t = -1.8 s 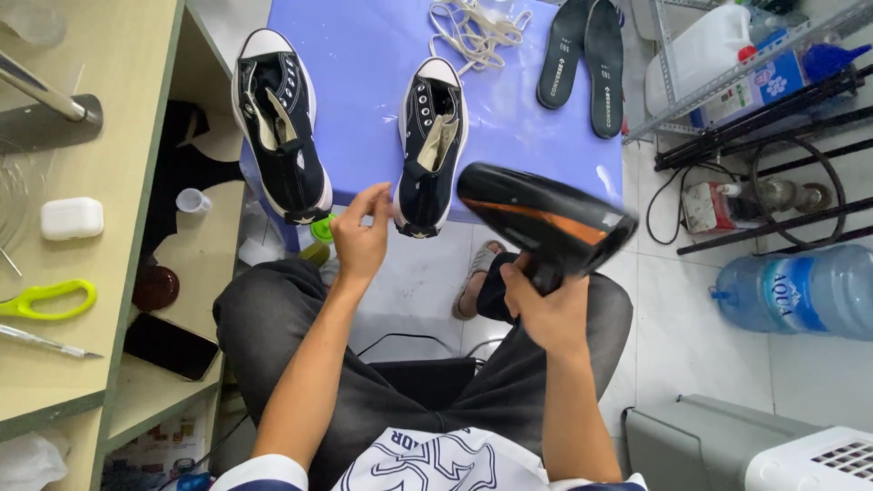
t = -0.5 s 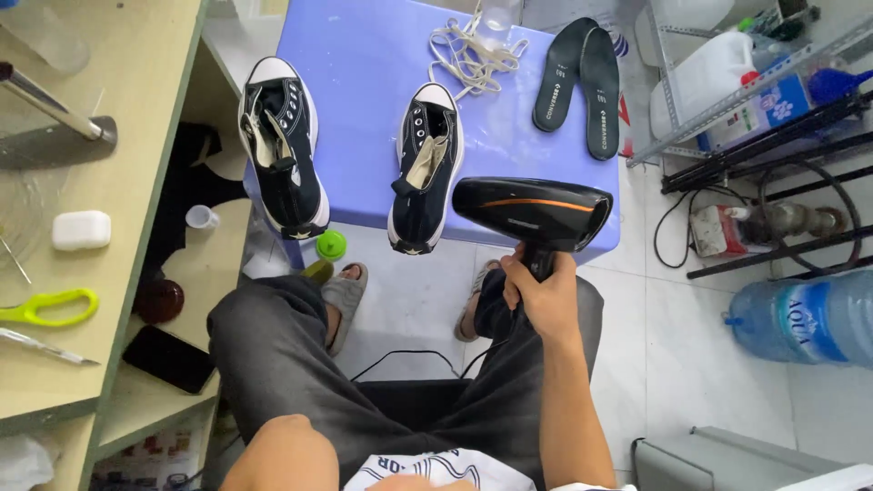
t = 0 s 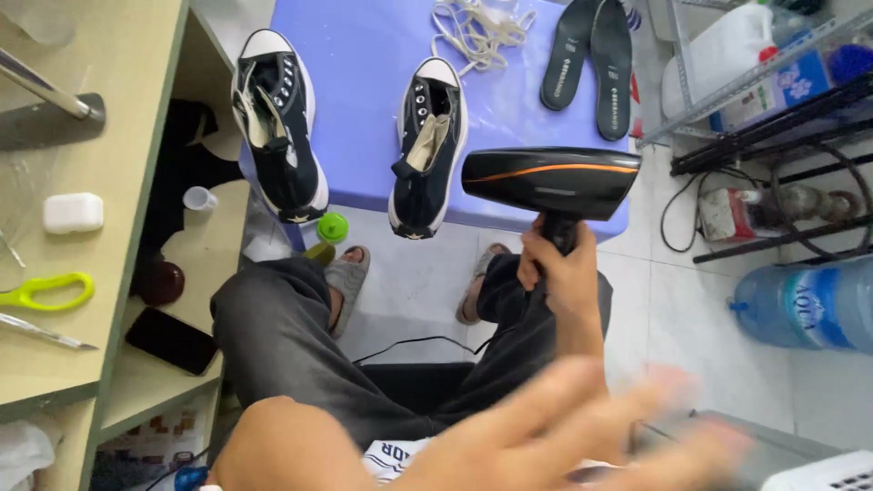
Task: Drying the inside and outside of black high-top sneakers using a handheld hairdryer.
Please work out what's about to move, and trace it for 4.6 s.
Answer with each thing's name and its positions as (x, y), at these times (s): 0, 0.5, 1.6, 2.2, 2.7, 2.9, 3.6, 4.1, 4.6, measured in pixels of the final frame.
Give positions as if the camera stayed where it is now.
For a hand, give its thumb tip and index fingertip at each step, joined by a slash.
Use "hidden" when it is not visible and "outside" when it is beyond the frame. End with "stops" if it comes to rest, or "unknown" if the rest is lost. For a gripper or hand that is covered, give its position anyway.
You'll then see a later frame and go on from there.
black hairdryer with orange stripe: (554, 183) (574, 165) (532, 134) (534, 145) (576, 152) (575, 141) (580, 133) (565, 135) (580, 139)
black high-top sneaker: (428, 150) (428, 150) (394, 165) (379, 174) (425, 149) (421, 149) (386, 151) (399, 158) (419, 153)
right hand: (525, 241)/(534, 237) (537, 213)/(547, 211) (521, 196)/(526, 188) (521, 212)/(523, 197) (557, 210)/(567, 197) (550, 201)/(562, 196) (552, 194)/(561, 193) (539, 193)/(548, 188) (547, 197)/(559, 196)

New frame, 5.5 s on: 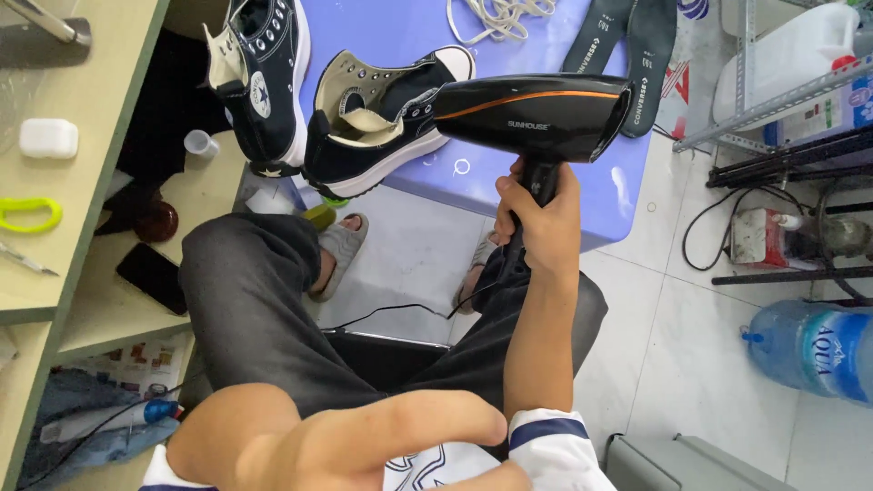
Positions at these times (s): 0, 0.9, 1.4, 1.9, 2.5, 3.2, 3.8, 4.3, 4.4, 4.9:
black hairdryer with orange stripe: (536, 116) (536, 98) (541, 101) (523, 104) (531, 122) (521, 127) (512, 138) (521, 120) (520, 124) (528, 119)
black high-top sneaker: (382, 125) (399, 115) (395, 117) (382, 114) (381, 127) stops
left hand: (477, 428)/(502, 448) (372, 107)/(361, 69) (391, 109)/(390, 107) (360, 97)/(373, 87) (345, 127)/(363, 113) (340, 130)/(361, 110) (328, 135)/(357, 109) stops
right hand: (501, 182)/(510, 179) (500, 158)/(514, 157) (504, 167)/(516, 160) (493, 175)/(506, 165) (506, 193)/(515, 184) (497, 200)/(506, 187) (493, 209)/(497, 194) (491, 187)/(497, 176) (490, 191)/(496, 180) (501, 187)/(511, 176)

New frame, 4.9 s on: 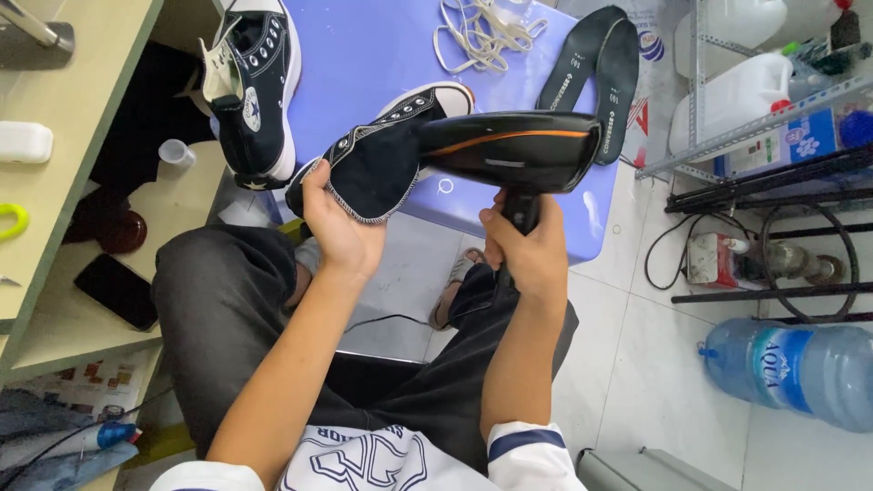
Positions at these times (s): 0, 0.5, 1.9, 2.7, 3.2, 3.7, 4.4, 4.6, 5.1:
black hairdryer with orange stripe: (513, 151) (502, 162) (506, 164) (508, 164) (507, 166) (513, 165) (446, 170) (458, 157) (509, 163)
black high-top sneaker: (374, 153) (377, 155) (383, 157) (376, 162) (383, 145) (364, 156) (348, 140) (351, 141) (371, 150)
left hand: (322, 158)/(351, 137) (324, 156)/(351, 139) (326, 158)/(358, 135) (327, 158)/(355, 136) (380, 152)/(363, 100) (349, 131)/(351, 127) (345, 93)/(344, 96) (352, 88)/(352, 91) (337, 150)/(330, 82)
right hand: (487, 213)/(496, 203) (475, 221)/(483, 207) (482, 223)/(487, 215) (479, 220)/(487, 213) (486, 232)/(491, 223) (486, 221)/(491, 215) (432, 220)/(435, 217) (446, 208)/(452, 201) (479, 222)/(489, 215)

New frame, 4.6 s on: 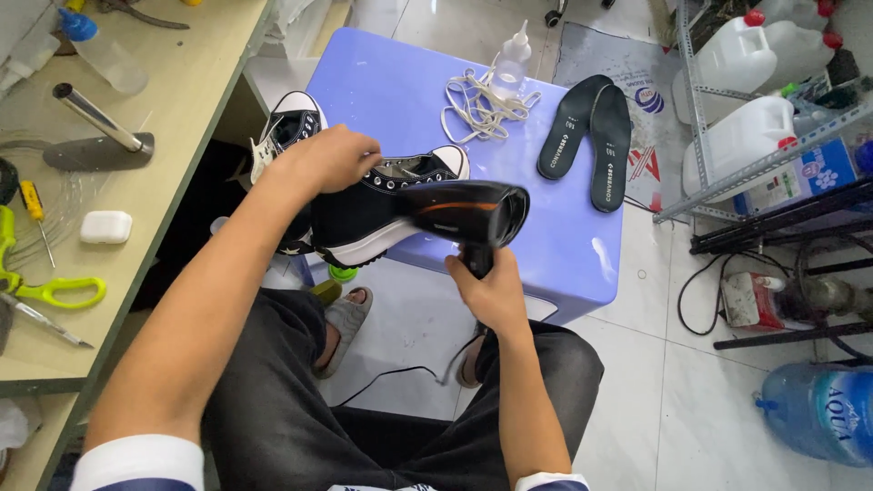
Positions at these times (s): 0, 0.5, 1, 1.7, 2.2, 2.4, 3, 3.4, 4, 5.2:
black hairdryer with orange stripe: (465, 213) (510, 214) (469, 221) (483, 230) (480, 226) (485, 226) (493, 222) (491, 227) (492, 232) (482, 222)
black high-top sneaker: (372, 206) (388, 212) (378, 215) (378, 215) (378, 210) (383, 208) (384, 208) (384, 209) (382, 215) (410, 245)
left hand: (372, 163)/(373, 165) (360, 214)/(354, 160) (338, 181)/(328, 180) (348, 189)/(340, 202) (348, 195)/(351, 219) (358, 205)/(358, 226) (353, 200)/(359, 227) (369, 228)/(356, 211) (351, 223)/(331, 195) (378, 280)/(379, 244)
right hand: (457, 258)/(463, 252) (488, 268)/(496, 261) (453, 271)/(459, 261) (454, 277)/(461, 270) (458, 276)/(467, 268) (462, 273)/(469, 266) (468, 268)/(477, 263) (468, 274)/(478, 265) (469, 275)/(478, 269) (481, 300)/(478, 280)

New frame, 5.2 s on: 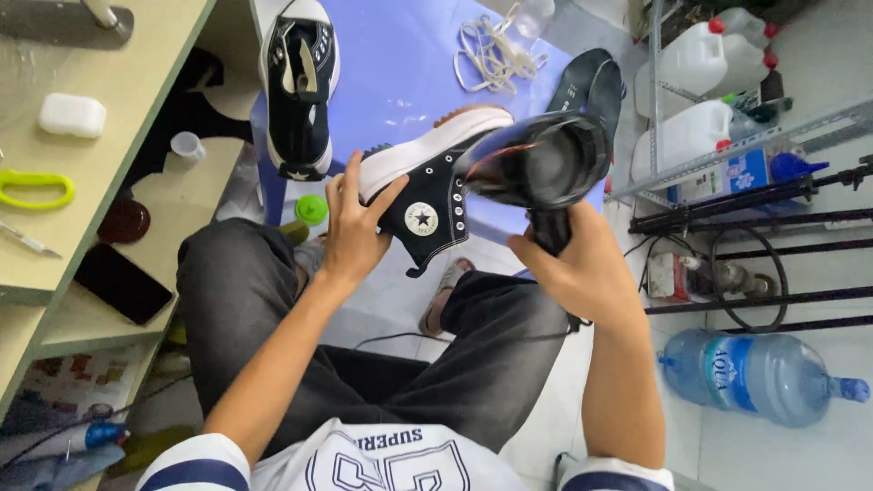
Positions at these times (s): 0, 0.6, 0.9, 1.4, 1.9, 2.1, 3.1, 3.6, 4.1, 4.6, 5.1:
black hairdryer with orange stripe: (537, 162) (503, 191) (501, 189) (491, 162) (496, 155) (489, 147) (479, 174) (491, 163) (500, 139) (515, 140) (491, 161)
black high-top sneaker: (426, 185) (424, 181) (418, 162) (410, 144) (404, 155) (400, 145) (408, 147) stops
left hand: (385, 218)/(399, 180) (378, 212)/(351, 151) (379, 206)/(341, 175) (401, 203)/(393, 181) (386, 198)/(393, 176) (399, 211)/(396, 169) (396, 216)/(394, 170) (398, 221)/(392, 169) (390, 221)/(391, 173) (394, 222)/(392, 171) (388, 216)/(395, 167)
right hand: (526, 237)/(524, 218) (497, 245)/(499, 230) (492, 237)/(494, 216) (479, 229)/(483, 217) (479, 216)/(481, 205) (472, 214)/(478, 200) (477, 242)/(479, 226) (475, 223)/(476, 208) (483, 207)/(492, 191) (502, 211)/(508, 193) (476, 230)/(476, 210)

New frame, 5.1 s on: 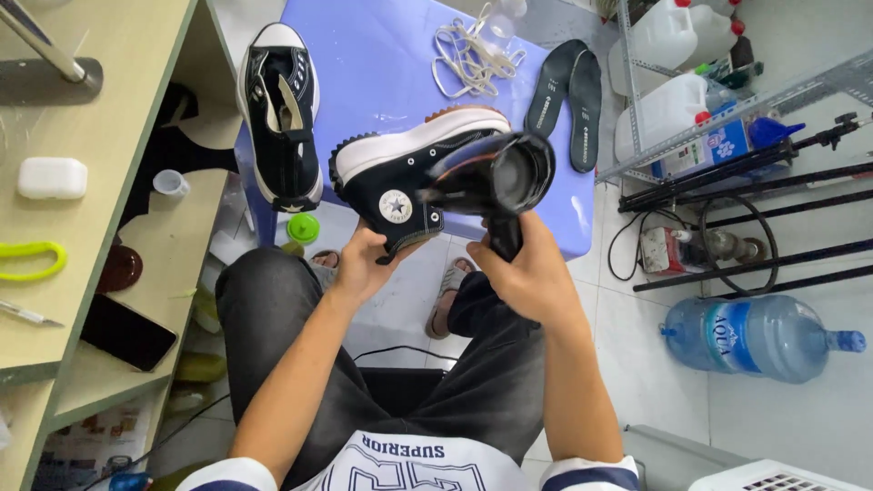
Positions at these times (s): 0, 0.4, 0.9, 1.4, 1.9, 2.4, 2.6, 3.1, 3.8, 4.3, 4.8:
black hairdryer with orange stripe: (491, 176) (481, 173) (543, 187) (485, 195) (570, 194) (525, 223) (496, 238) (499, 218) (480, 225) (578, 236) (575, 204)
black high-top sneaker: (406, 175) (402, 167) (399, 110) stops
black high-top sneaker: (280, 119) (280, 119) (280, 119) (280, 119) (280, 119) (280, 113) (256, 127) (281, 126) (318, 170) (464, 159) (463, 154)
left hand: (391, 236)/(392, 186) (386, 220)/(385, 189) (359, 204)/(352, 218) (305, 159)/(255, 132) (415, 176)/(393, 136) (290, 129)/(272, 116) (226, 148)/(225, 154) (347, 187)/(333, 123) (347, 129)/(321, 148) (469, 136)/(456, 125) (462, 181)/(452, 145)
right hand: (484, 245)/(481, 225) (473, 243)/(479, 219) (512, 245)/(518, 234) (466, 240)/(473, 236) (523, 239)/(534, 231) (495, 266)/(507, 267) (473, 283)/(481, 281) (458, 261)/(467, 269) (444, 266)/(446, 278) (537, 272)/(546, 268) (540, 240)/(553, 234)

